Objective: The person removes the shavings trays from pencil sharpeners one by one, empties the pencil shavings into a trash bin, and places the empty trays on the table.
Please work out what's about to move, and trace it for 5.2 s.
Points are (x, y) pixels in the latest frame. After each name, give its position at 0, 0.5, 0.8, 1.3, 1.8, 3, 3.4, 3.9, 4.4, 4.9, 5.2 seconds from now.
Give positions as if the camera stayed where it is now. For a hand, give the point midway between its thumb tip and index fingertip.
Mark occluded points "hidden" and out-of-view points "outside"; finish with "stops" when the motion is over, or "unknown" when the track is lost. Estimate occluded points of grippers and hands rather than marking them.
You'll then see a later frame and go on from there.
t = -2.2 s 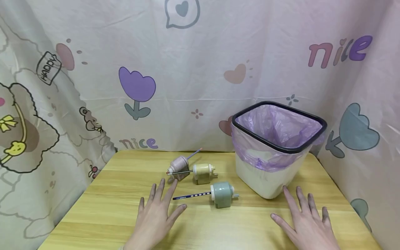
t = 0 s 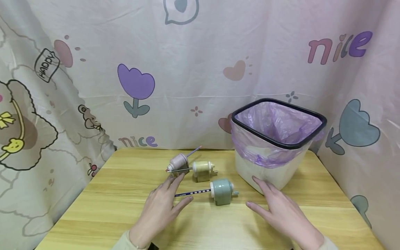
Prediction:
green pencil sharpener with blue pencil: (222, 192) (222, 192) (222, 192) (222, 192) (222, 192) (221, 193) (222, 193) (231, 193) (240, 192) stops
left hand: (184, 186) (186, 187) (186, 189) (186, 189) (184, 190) (182, 188) (184, 188) (199, 198) (208, 198) (216, 196) (219, 196)
right hand: (247, 191) (240, 188) (235, 187) (228, 186) (223, 188) (219, 192) (220, 193) (230, 193) (239, 193) stops

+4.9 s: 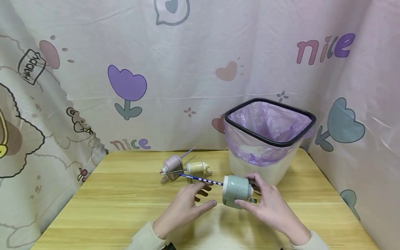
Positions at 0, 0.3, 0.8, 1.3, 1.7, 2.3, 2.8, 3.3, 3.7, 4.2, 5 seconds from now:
green pencil sharpener with blue pencil: (236, 191) (236, 191) (235, 193) (231, 196) (230, 197) (229, 198) (228, 197) (228, 194) (228, 194) (228, 194) (231, 192)
left hand: (211, 196) (215, 196) (218, 200) (220, 202) (219, 202) (217, 204) (218, 203) (217, 201) (215, 200) (215, 200) (212, 197)
right hand: (235, 192) (235, 192) (234, 193) (229, 197) (228, 198) (227, 199) (228, 198) (228, 197) (228, 197) (228, 196) (231, 194)

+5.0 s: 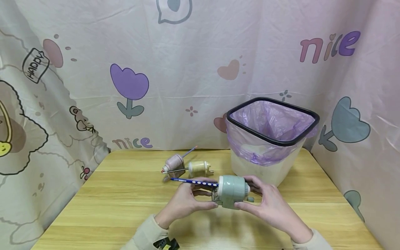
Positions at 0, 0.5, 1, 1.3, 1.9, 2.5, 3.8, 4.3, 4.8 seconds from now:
green pencil sharpener with blue pencil: (233, 191) (234, 189) (236, 188) (237, 187) (239, 186) (241, 183) (239, 187) (238, 190) (238, 192)
right hand: (233, 194) (235, 192) (237, 190) (238, 189) (239, 188) (241, 185) (240, 190) (239, 193) (239, 194)

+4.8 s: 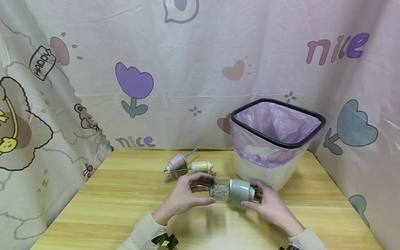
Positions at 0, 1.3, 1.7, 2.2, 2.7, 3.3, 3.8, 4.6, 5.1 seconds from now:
clear plastic shavings tray: (219, 190) (216, 184) (216, 184) (216, 184) (216, 184) (216, 184) (213, 178) (209, 165) (208, 152)
left hand: (210, 192) (207, 186) (206, 186) (207, 186) (206, 186) (206, 186) (203, 180) (199, 168) (199, 153)
right hand: (242, 196) (240, 199) (240, 200) (240, 202) (240, 200) (247, 190) (270, 178) (311, 150) (321, 135)

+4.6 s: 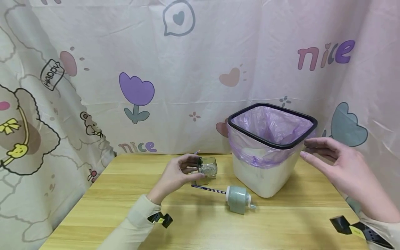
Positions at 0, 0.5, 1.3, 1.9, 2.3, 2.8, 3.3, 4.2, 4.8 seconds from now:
clear plastic shavings tray: (208, 167) (207, 154) (213, 133) (225, 123) (236, 118) (244, 117) (251, 118) (255, 120) hidden
left hand: (199, 169) (198, 155) (205, 134) (216, 123) (228, 118) (238, 116) (247, 117) (252, 114) (257, 120)
right hand: (302, 149) (312, 135) (311, 127) stops

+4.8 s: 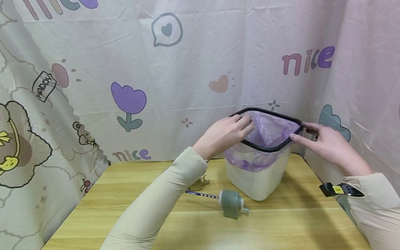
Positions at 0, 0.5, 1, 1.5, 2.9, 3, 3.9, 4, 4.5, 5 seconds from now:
clear plastic shavings tray: hidden hidden (239, 123) (222, 127) (197, 158) (196, 161) (198, 184) (199, 185) (202, 198) (205, 204)
left hand: (244, 124) (244, 126) (234, 118) (216, 128) (188, 162) (188, 165) (190, 189) (190, 191) (194, 204) (196, 208)
right hand: (298, 129) (298, 129) (298, 129) (298, 130) (298, 133) (298, 134) (287, 143) (285, 144) (272, 151) (259, 160)

